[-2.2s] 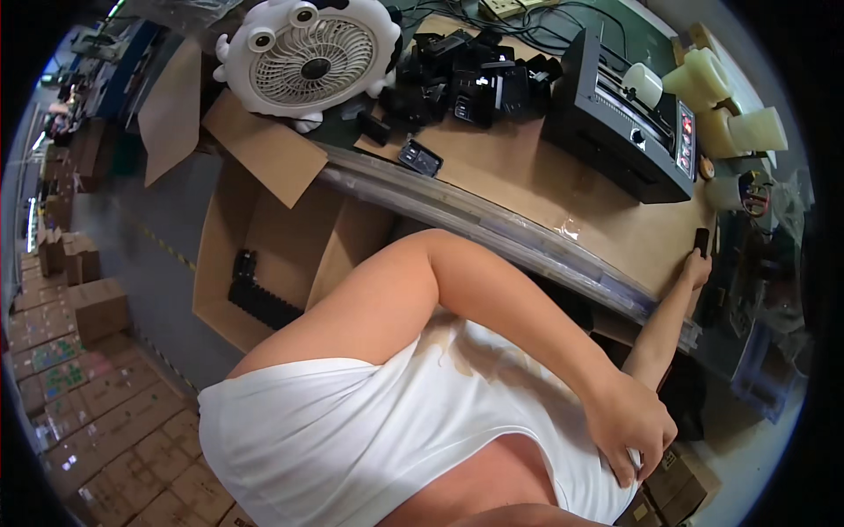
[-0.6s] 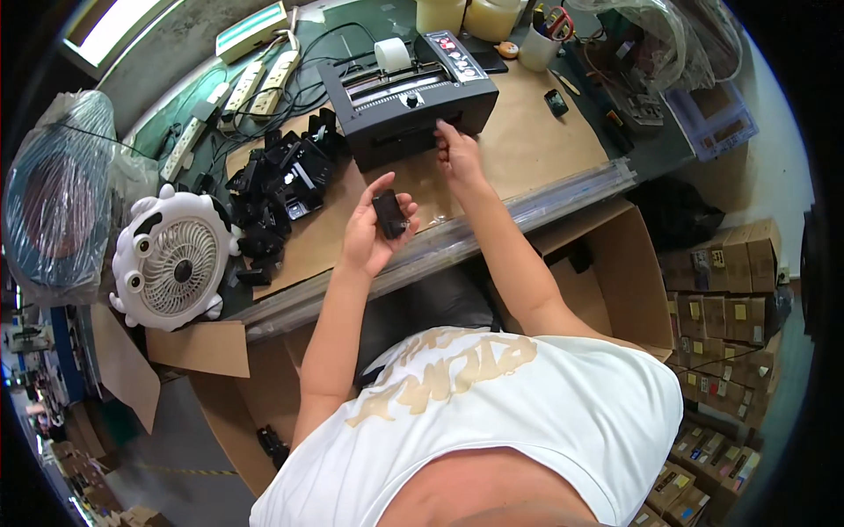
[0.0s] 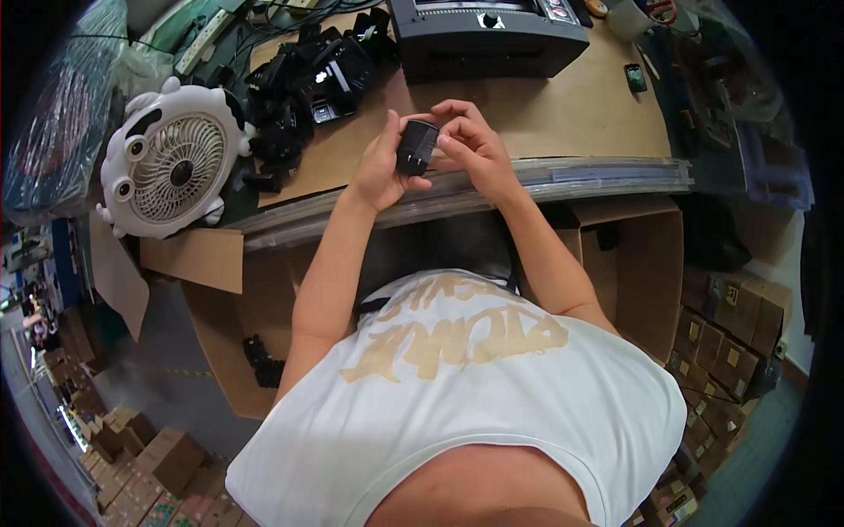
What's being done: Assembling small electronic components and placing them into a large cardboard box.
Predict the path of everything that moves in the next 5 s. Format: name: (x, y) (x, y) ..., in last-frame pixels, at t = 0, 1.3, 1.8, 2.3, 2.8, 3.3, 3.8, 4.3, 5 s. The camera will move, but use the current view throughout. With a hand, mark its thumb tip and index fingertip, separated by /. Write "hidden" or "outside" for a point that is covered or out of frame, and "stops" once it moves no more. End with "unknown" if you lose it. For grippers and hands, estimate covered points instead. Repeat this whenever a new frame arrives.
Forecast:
black plug adapter: (415, 146) (420, 152) (420, 153) (424, 155) (419, 154) (598, 94) (628, 75) stops
black plug adapter: hidden hidden hidden hidden hidden hidden (355, 146) (423, 133) (433, 136)
left hand: (402, 114)/(435, 118) (420, 158)/(438, 125) (403, 124)/(437, 123) (405, 122)/(441, 123) (393, 117)/(431, 115) (337, 125)/(332, 106) (358, 154)/(354, 152) (424, 120)/(427, 113) (423, 113)/(440, 120)
right hand: (444, 138)/(443, 145) (437, 143)/(442, 142) (423, 156)/(420, 131) (421, 154)/(420, 131) (450, 157)/(426, 135) (601, 103)/(605, 100) (627, 77)/(635, 82) (559, 28)/(562, 17) (496, 78)/(492, 83)

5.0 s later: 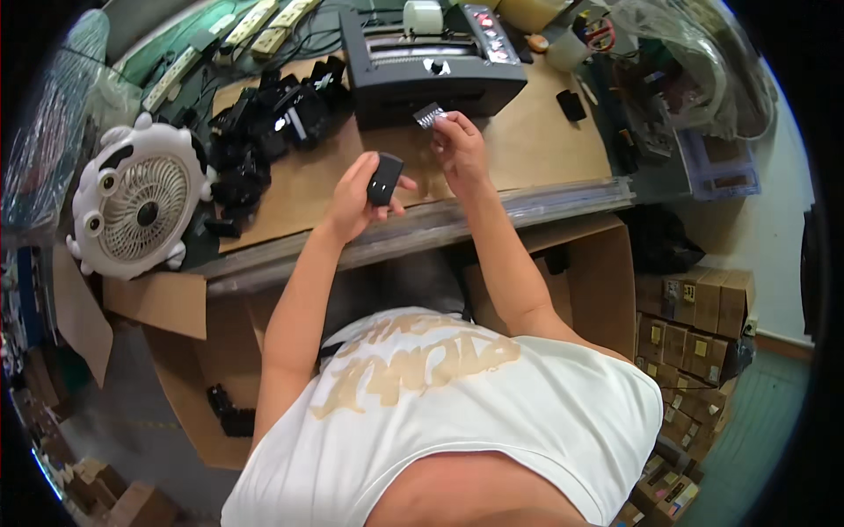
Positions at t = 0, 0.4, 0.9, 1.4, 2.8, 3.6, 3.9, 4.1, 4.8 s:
black plug adapter: (384, 179) (386, 181) (385, 181) (386, 182) (390, 178) (544, 110) (561, 102) stops
black plug adapter: hidden hidden hidden hidden hidden (294, 114) (311, 140) (352, 180) (385, 174)
piece of clear film: (429, 116) (394, 164) (390, 170) (389, 172) hidden hidden hidden hidden hidden
left hand: (374, 157)/(390, 163) (374, 154)/(395, 168) (380, 164)/(395, 164) (380, 182)/(394, 167) (371, 156)/(398, 169) (309, 140)/(306, 125) (317, 154)/(309, 150) (339, 155)/(344, 159) (383, 180)/(385, 147)
right hand: (442, 120)/(438, 125) (404, 168)/(405, 175) (398, 175)/(404, 181) (406, 164)/(406, 163) (403, 171)/(395, 155) (550, 119)/(554, 120) (564, 104)/(570, 110) (535, 80)/(539, 74) (489, 100)/(478, 109)

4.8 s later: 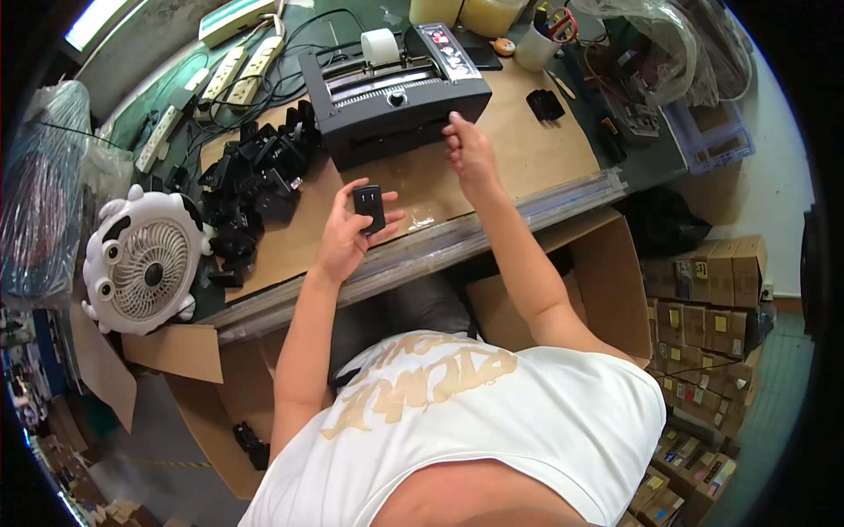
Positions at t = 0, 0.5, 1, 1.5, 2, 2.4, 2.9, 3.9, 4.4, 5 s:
black plug adapter: (368, 209) (374, 206) (373, 208) (373, 207) (373, 204) (372, 205) (379, 204) (370, 209) (405, 169) (528, 104)
piece of clear film: (442, 125) (397, 184) (376, 211) (375, 210) hidden hidden hidden hidden hidden hidden
left hand: (367, 216)/(365, 183) (369, 229)/(370, 179) (365, 232)/(371, 179) (369, 232)/(371, 179) (376, 231)/(372, 180) (377, 233)/(371, 178) (385, 227)/(377, 176) (361, 198)/(371, 180) (359, 205)/(358, 177) (275, 196)/(280, 183)
right hand: (458, 118)/(450, 129) (402, 169)/(401, 176) (378, 210)/(385, 211) (375, 213)/(384, 211) (374, 216)/(385, 205) (375, 212)/(376, 180) (381, 215)/(363, 183) (373, 229)/(355, 192) (427, 178)/(427, 165) (533, 105)/(546, 106)

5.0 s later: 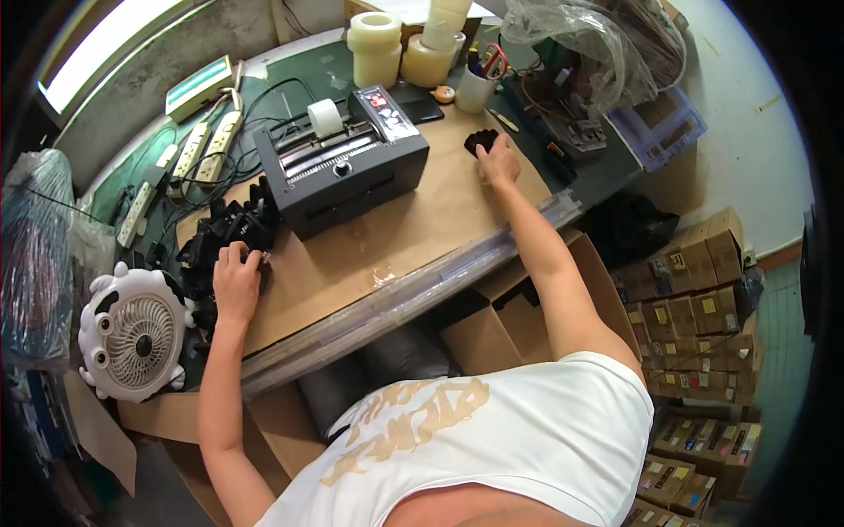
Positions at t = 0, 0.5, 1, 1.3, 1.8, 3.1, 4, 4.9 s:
black plug adapter: (252, 260) (331, 278) (311, 282) (315, 276) (324, 279) (322, 274) (318, 279) (387, 230)
piece of clear film: hidden hidden (387, 183) (357, 200) (335, 273) (332, 271) hidden hidden
left hand: (248, 268)/(251, 255) (324, 271)/(322, 261) (308, 271)/(312, 249) (310, 265)/(319, 249) (317, 266)/(325, 243) (342, 290)/(325, 242) (314, 264)/(318, 243) (341, 278)/(335, 252)
right hand: (478, 146)/(491, 144) (402, 139)/(402, 127) (402, 180)/(399, 189) (377, 194)/(377, 201) (345, 273)/(342, 273) (334, 276)/(329, 255) (335, 287)/(319, 262) (404, 235)/(403, 227)

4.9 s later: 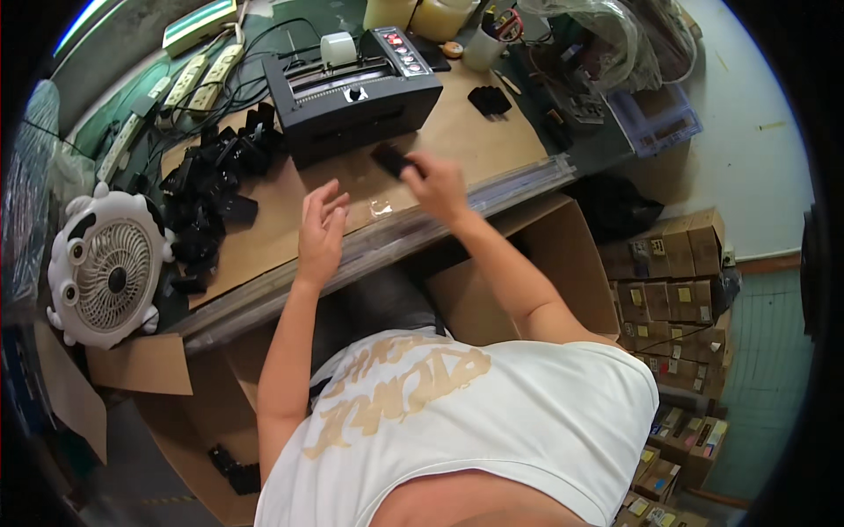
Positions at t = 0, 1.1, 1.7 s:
black plug adapter: (394, 162) hidden (471, 106)
black plug adapter: (239, 211) (249, 209) (342, 177)
left hand: (339, 210)/(336, 182) (248, 208)/(247, 194) (341, 167)/(353, 168)
right hand: (407, 173)/(406, 166) (431, 89)/(435, 73) (409, 124)/(410, 120)

